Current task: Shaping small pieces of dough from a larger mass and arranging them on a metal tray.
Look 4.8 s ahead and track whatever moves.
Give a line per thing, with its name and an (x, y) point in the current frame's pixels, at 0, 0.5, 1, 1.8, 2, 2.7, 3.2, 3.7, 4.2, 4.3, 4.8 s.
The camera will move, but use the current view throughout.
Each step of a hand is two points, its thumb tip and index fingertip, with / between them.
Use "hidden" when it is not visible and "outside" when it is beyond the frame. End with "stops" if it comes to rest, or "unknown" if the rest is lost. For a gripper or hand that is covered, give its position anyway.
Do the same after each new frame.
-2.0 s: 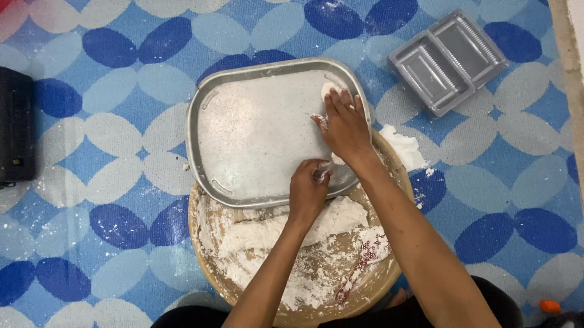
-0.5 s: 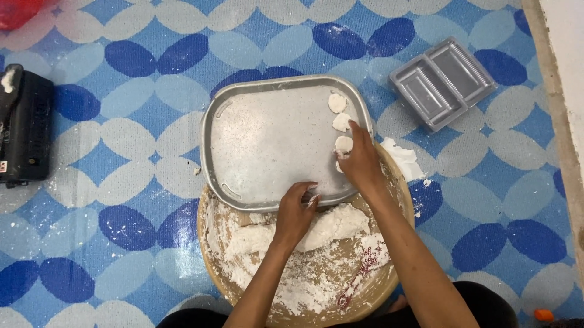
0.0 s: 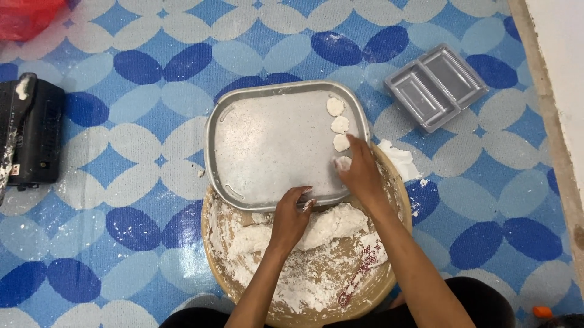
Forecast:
red flour-coated spoon: (362, 265) (362, 265) (362, 265) (362, 265) (362, 265) (362, 265) (362, 265) (362, 265) (362, 265) (362, 265) (368, 245)
small white dough piece: hidden hidden hidden hidden hidden (365, 210) (362, 208) (408, 209) (331, 241) (323, 245) (284, 264)
small white dough disc: (343, 164) (345, 158) (349, 150) stops
left hand: (314, 203)/(311, 191) (313, 206)/(312, 192) (328, 239)/(321, 222) (354, 220)/(356, 202) (353, 217)/(355, 201) (348, 215)/(349, 198) (346, 213)/(352, 199) (347, 215)/(351, 192) (341, 243)/(341, 231) (326, 242)/(323, 232) (300, 270)/(291, 251)
right hand: (335, 162)/(346, 133) (343, 173)/(348, 151) (363, 226)/(365, 208) (359, 215)/(361, 209) (358, 214)/(360, 207) (361, 224)/(372, 202) (358, 217)/(358, 205) (398, 212)/(407, 208) (371, 213)/(360, 207) (364, 222)/(367, 211) (364, 260)/(350, 254)

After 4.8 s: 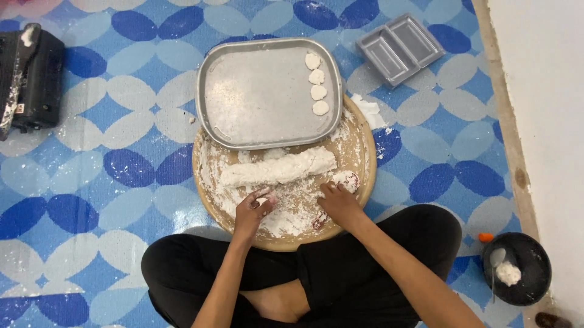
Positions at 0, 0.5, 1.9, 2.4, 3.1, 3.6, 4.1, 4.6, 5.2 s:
red flour-coated spoon: (338, 191) hidden (351, 151) (350, 154) (353, 151) (352, 154) (354, 151) (361, 144) (386, 141)
small white dough piece: (263, 200) hidden (271, 201) (274, 200) (281, 199) (276, 200) (275, 203) (280, 203) hidden
left hand: (276, 202)/(269, 191) (258, 196)/(254, 187) (280, 203)/(274, 191) (269, 191)/(273, 193) (282, 202)/(281, 193) (275, 199)/(275, 198) (272, 198)/(272, 193) (277, 199)/(278, 191) (283, 202)/(284, 195)
right hand: (335, 207)/(323, 203) (333, 177)/(334, 166) (347, 166)/(356, 161) (351, 180)/(355, 172) (355, 176)/(357, 175) (351, 177)/(354, 177) (347, 175)/(360, 172) (386, 165)/(382, 161) (411, 153)/(408, 146)

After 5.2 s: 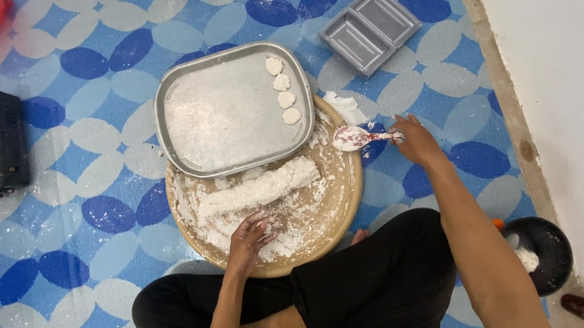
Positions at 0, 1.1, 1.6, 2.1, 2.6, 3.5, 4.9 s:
small white dough piece: hidden (266, 222) (255, 219) (260, 220) (257, 223) hidden hidden
left hand: (263, 225)/(264, 215) (261, 220)/(265, 211) (265, 222)/(257, 213) (268, 224)/(261, 215) (265, 225)/(256, 213) (222, 222)/(212, 214) (236, 220)/(228, 210)
right hand: (395, 144)/(391, 136) (374, 140)/(366, 131) (332, 209)/(319, 181) (292, 243)/(283, 213) (293, 230)/(278, 203) (255, 237)/(246, 235) (286, 231)/(276, 227)

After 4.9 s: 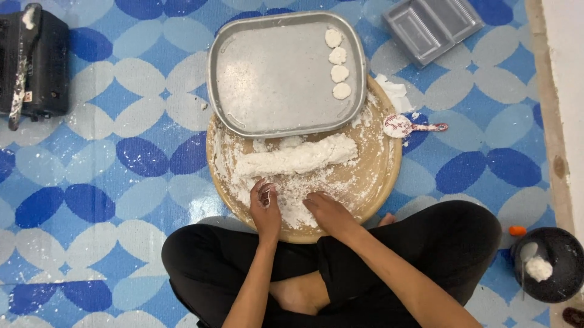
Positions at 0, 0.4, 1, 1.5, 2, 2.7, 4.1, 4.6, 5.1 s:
small white dough piece: hidden hidden (273, 188) (302, 195) stops
left hand: (272, 189)/(264, 179) (272, 189)/(264, 179) (275, 189)/(271, 181) (306, 202)/(297, 194) (305, 202)/(298, 196) (302, 201)/(295, 195) (297, 196)/(296, 193) (303, 201)/(295, 192) (304, 204)/(294, 193)
right hand: (316, 209)/(306, 204) (306, 207)/(296, 205) (297, 198)/(288, 188) (306, 199)/(306, 190) (311, 193)/(308, 191) (305, 204)/(304, 193) (303, 206)/(304, 188) (308, 203)/(310, 190) (309, 198)/(308, 192)

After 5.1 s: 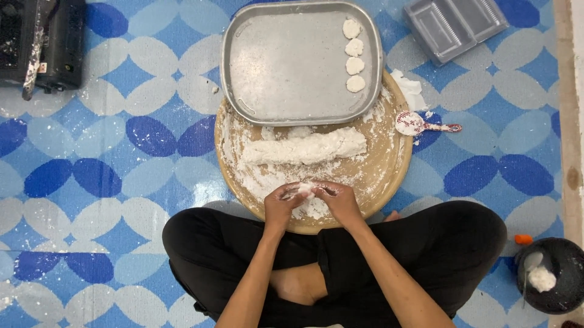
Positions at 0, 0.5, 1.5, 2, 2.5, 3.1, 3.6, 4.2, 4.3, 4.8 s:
left hand: (308, 196)/(299, 185) (304, 189)/(301, 185) (302, 189)/(301, 185) (299, 186)/(296, 181) (303, 186)/(297, 181) (306, 187)/(297, 176) (311, 194)/(299, 178) (306, 186)/(303, 181) (300, 182)/(301, 180) (302, 180)/(303, 176)
right hand: (314, 191)/(313, 185) (313, 193)/(319, 173) (314, 192)/(317, 174) (305, 197)/(308, 177) (309, 194)/(312, 176) (314, 190)/(314, 183) (314, 191)/(318, 176) (313, 189)/(316, 177) (314, 188)/(319, 173) (316, 189)/(321, 174)

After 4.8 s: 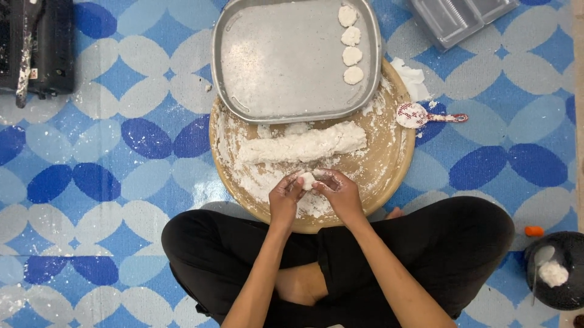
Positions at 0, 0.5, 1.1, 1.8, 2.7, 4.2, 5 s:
small white dough piece: (308, 180) (317, 167) (357, 94) (351, 88) stops
left hand: (300, 180)/(301, 175) (314, 175)/(307, 158) (325, 174)/(322, 160) (336, 190)/(336, 179) (333, 194)/(333, 185) (328, 189)/(329, 179) (331, 189)/(331, 178)
right hand: (315, 189)/(320, 173) (324, 173)/(329, 160) (362, 103)/(364, 89) (348, 33)/(355, 9) (359, 19)/outside (362, 77)/(365, 33) (350, 89)/(360, 68)

